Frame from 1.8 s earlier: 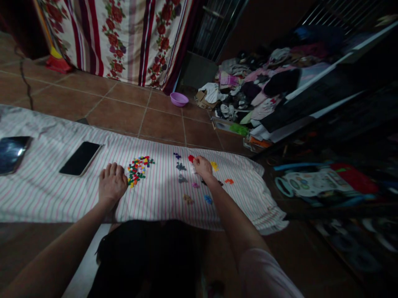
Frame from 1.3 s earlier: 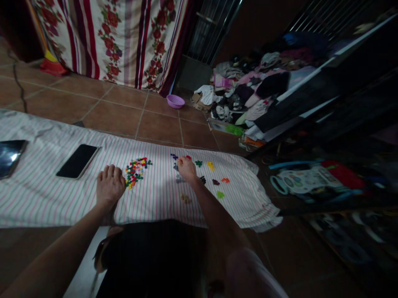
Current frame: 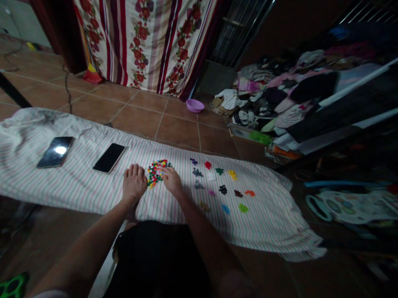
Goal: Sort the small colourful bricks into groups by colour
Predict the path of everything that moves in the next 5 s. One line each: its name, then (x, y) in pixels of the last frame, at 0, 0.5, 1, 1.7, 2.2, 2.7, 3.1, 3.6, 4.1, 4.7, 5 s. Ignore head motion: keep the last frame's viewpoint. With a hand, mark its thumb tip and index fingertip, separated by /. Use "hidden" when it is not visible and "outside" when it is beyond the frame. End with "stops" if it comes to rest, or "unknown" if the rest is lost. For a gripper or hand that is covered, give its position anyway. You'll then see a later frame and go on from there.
small orange brick: hidden hidden (160, 176) (180, 176) (237, 185) (252, 197) (251, 195) (254, 195) hidden hidden hidden
right hand: (165, 175)/(160, 169) (164, 175)/(159, 173) (165, 181)/(159, 178) (181, 177)/(178, 177) (237, 187)/(235, 185) (250, 199)/(251, 198) (246, 194)/(250, 194) (249, 193)/(252, 195) unknown

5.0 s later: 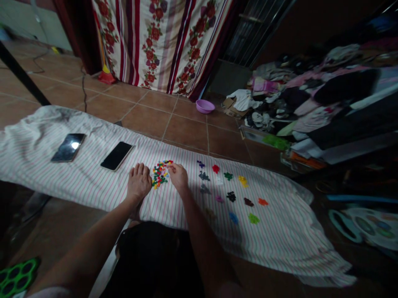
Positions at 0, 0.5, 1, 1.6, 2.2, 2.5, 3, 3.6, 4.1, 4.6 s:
small orange brick: hidden hidden (167, 168) (170, 168) (173, 168) (185, 169) (220, 186) (266, 207) (266, 207) hidden
right hand: (170, 169)/(167, 168) (164, 169)/(163, 167) (164, 168)/(164, 170) (168, 168)/(167, 166) (172, 171)/(171, 167) (182, 171)/(181, 169) unknown

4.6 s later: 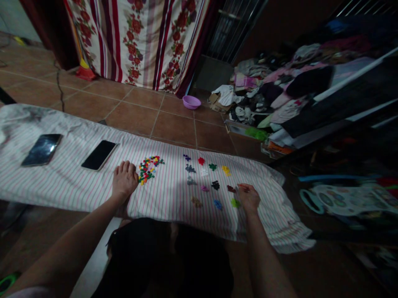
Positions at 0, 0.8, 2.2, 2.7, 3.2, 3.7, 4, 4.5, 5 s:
small orange brick: hidden hidden hidden hidden (179, 168) (238, 189) (251, 195) (246, 191) hidden
right hand: (241, 188)/(239, 185) (156, 174)/(151, 172) (146, 166)/(143, 166) (144, 163)/(144, 164) (178, 169)/(175, 168) (234, 188)/(234, 185) (250, 195)/(248, 193) (248, 193)/(246, 192) (223, 169)/(221, 167)

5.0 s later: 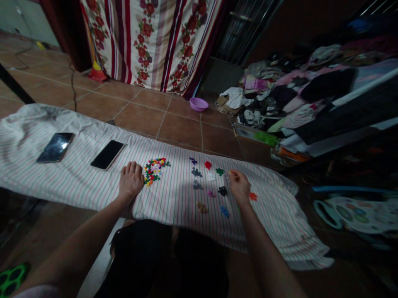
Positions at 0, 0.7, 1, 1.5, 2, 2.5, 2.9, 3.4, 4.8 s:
small red brick: (164, 160) (164, 158) (163, 159) (168, 159) (193, 160) (212, 164) (210, 165) hidden hidden
right hand: (231, 175)/(229, 172) (166, 161)/(162, 160) (163, 162)/(160, 161) (166, 161)/(165, 159) (194, 159)/(192, 159) (213, 165)/(211, 162) (213, 165)/(210, 162) (193, 158)/(190, 156) (158, 164)/(156, 163)

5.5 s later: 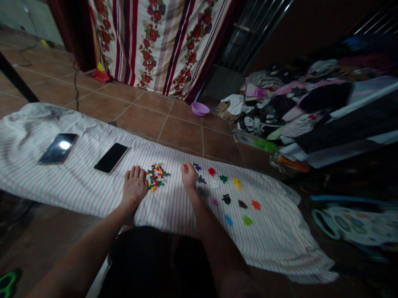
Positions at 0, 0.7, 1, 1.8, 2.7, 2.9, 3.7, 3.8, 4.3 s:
small red brick: (185, 167) (214, 170) (213, 172) hidden hidden hidden hidden hidden hidden
right hand: (184, 167)/(183, 165) (215, 170)/(213, 167) (214, 172)/(214, 169) (221, 176)/(221, 167) (210, 168)/(208, 166) (190, 170)/(187, 168) (170, 176)/(166, 173) stops

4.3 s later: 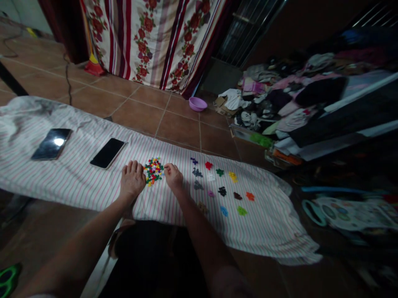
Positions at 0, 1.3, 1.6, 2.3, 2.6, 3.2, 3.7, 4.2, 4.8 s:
small brown brick: (165, 167) (239, 197) (239, 196) hidden hidden hidden hidden hidden hidden
small white brick: hidden hidden hidden hidden hidden hidden (160, 171) (166, 169) (178, 172)
right hand: (167, 170)/(164, 168) (243, 199)/(239, 194) (243, 199)/(238, 194) (212, 181)/(207, 176) (179, 178)/(173, 177) (160, 175)/(156, 173) (160, 174)/(158, 173) (166, 173)/(164, 172) (179, 175)/(177, 173)

